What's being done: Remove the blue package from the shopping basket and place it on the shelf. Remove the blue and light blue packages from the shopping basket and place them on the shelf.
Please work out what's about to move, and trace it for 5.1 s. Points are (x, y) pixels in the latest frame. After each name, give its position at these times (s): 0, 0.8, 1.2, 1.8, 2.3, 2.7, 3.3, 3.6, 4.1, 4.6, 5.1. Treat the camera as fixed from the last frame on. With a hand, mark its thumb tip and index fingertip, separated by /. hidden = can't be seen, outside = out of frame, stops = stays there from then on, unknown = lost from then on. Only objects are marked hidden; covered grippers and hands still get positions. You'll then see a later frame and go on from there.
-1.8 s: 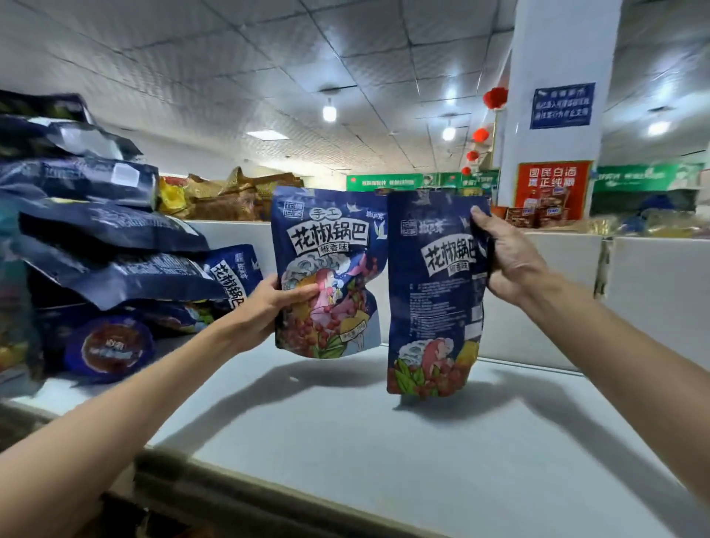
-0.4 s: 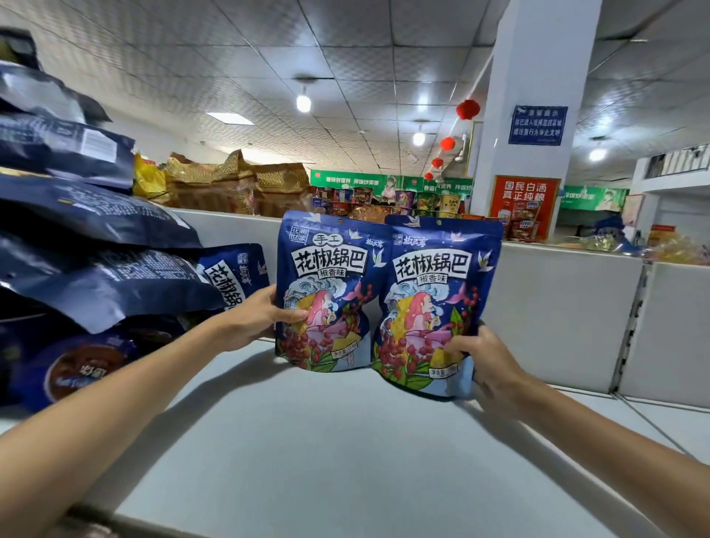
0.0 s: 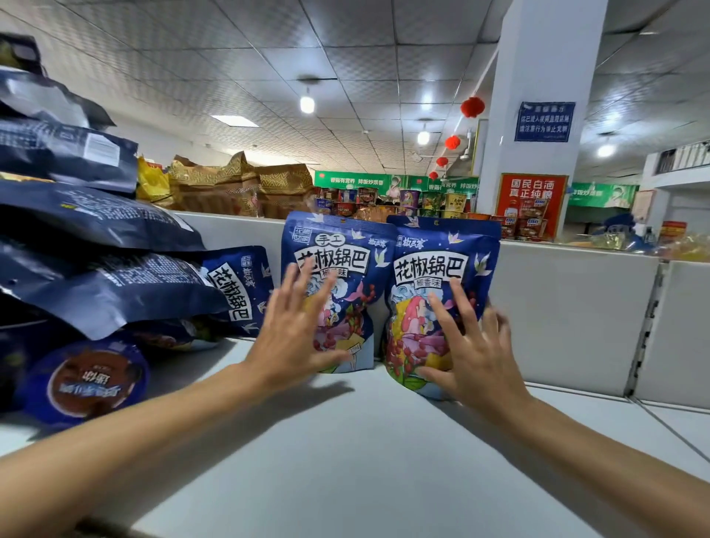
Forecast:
dark blue rice crust pouch: (335, 294) (335, 287) (328, 283) (324, 283) (327, 284) (324, 284) (324, 284) hidden hidden hidden hidden
dark blue rice crust pouch: (439, 305) (435, 300) (432, 296) (426, 296) (421, 296) (420, 296) (420, 296) hidden hidden hidden hidden
left hand: (354, 353)/(331, 266) (355, 360)/(354, 288) (342, 358)/(350, 289) (341, 360)/(348, 290) (344, 361)/(351, 293) (367, 359)/(369, 291) unknown
right hand: (413, 375)/(433, 298) (428, 349)/(447, 290) (398, 373)/(403, 309) (396, 372)/(399, 307) (391, 370)/(393, 307) (382, 368)/(386, 305) unknown

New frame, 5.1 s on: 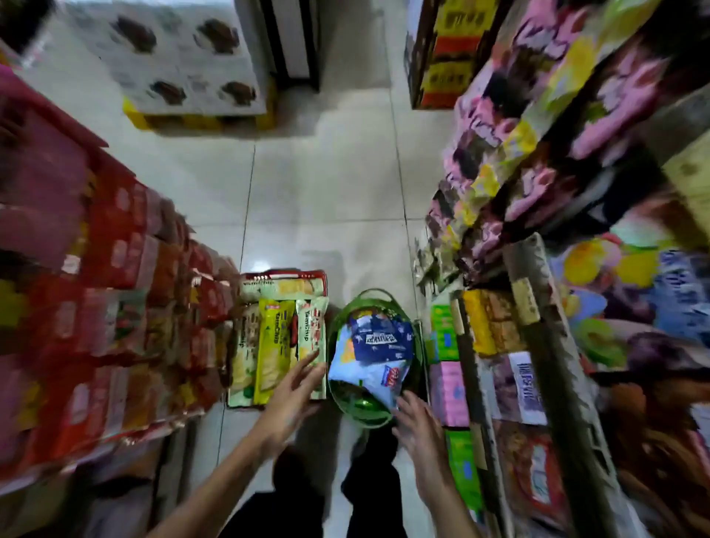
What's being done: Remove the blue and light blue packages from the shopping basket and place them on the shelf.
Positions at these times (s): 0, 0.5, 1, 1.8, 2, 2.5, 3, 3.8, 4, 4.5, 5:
dark blue rice crust pouch: (378, 338) (378, 338) (393, 326) (365, 329) (364, 343) (348, 336) (337, 343) (301, 344) (302, 340) (309, 344) (306, 339)
light blue prawn cracker bag: (368, 366) (368, 366) (368, 366) (368, 366) (368, 366) (368, 366) (368, 366) (371, 367) (371, 362) (380, 354) (374, 354)
left hand: (328, 365)/(323, 351) (343, 335)/(339, 338) (360, 314)/(354, 305) (346, 347)/(352, 336) (348, 341)/(334, 328) (339, 331)/(355, 345) (327, 360)/(327, 353) (303, 358)/(299, 352) stops
right hand: (408, 403)/(400, 398) (375, 353)/(371, 360) (391, 330)/(389, 325) (396, 311)/(374, 315) (360, 342)/(362, 340) (346, 352)/(351, 354) (353, 365)/(353, 363) (382, 371)/(385, 372) (391, 362)/(393, 364) (391, 356)/(408, 351) (359, 359)/(391, 356)

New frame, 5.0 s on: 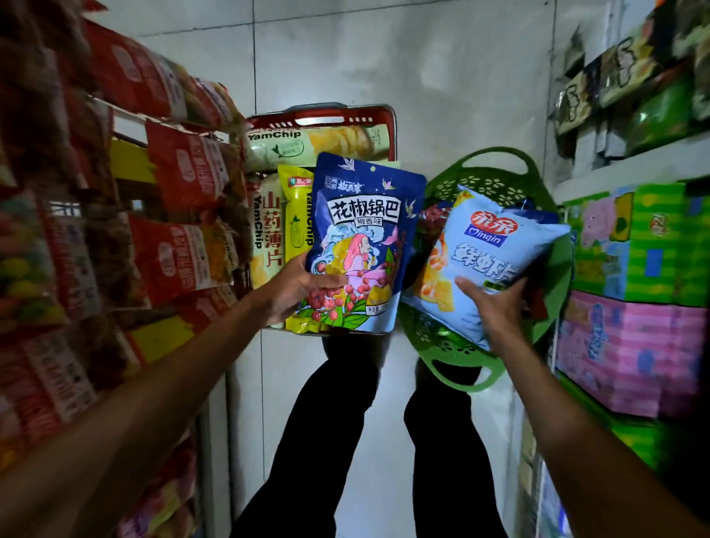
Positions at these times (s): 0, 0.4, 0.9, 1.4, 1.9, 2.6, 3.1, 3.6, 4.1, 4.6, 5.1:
dark blue rice crust pouch: (361, 244) (324, 218) hidden hidden hidden hidden hidden hidden hidden hidden hidden
light blue prawn cracker bag: (479, 266) (499, 257) hidden hidden hidden hidden hidden hidden hidden hidden hidden
left hand: (346, 285)/(348, 262) (316, 277)/(316, 246) unknown
right hand: (456, 281)/(514, 274) (475, 274)/(505, 246) unknown

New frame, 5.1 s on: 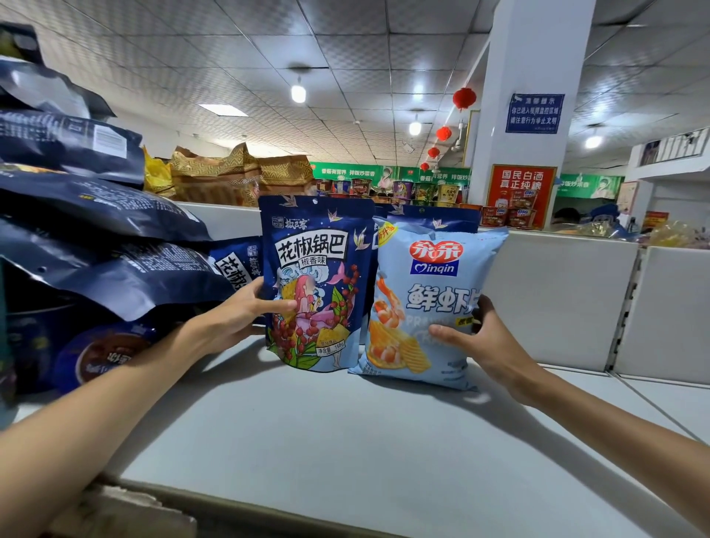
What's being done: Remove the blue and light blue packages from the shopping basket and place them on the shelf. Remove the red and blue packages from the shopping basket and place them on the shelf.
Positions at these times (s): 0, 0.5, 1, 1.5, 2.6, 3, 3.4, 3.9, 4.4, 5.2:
left hand: (302, 303)/(281, 278) (309, 291)/(280, 263) (333, 299)/(287, 226) (371, 327)/(349, 245) unknown
right hand: (432, 329)/(451, 293) (440, 320)/(467, 284) (434, 298)/(452, 297) (440, 307)/(464, 294) unknown

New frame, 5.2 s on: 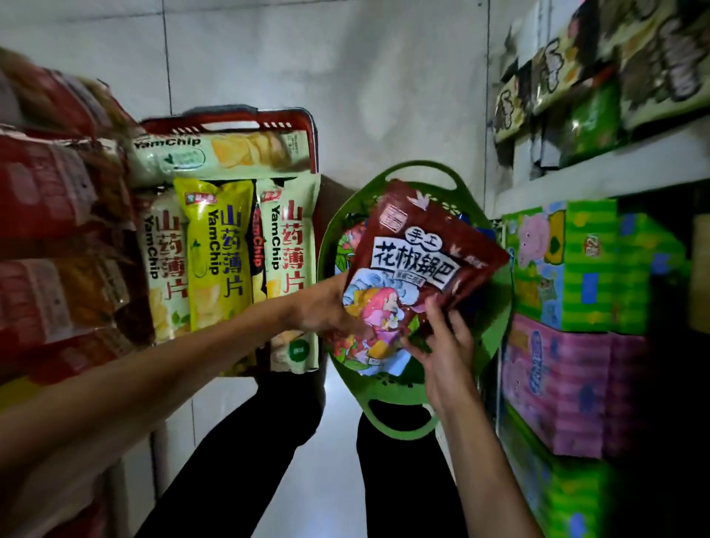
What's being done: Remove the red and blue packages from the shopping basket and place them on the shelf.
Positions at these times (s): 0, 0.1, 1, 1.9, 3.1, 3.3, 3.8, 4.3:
dark red rice crust pouch: (408, 277) (377, 252) (282, 211) hidden hidden hidden hidden hidden
dark blue rice crust pouch: (355, 242) (355, 242) (421, 251) hidden hidden hidden hidden hidden
left hand: (369, 338)/(381, 293) (350, 317)/(357, 276) (272, 273)/(282, 231) unknown
right hand: (432, 302)/(429, 297) (438, 294)/(420, 292) (406, 267)/(418, 279) unknown

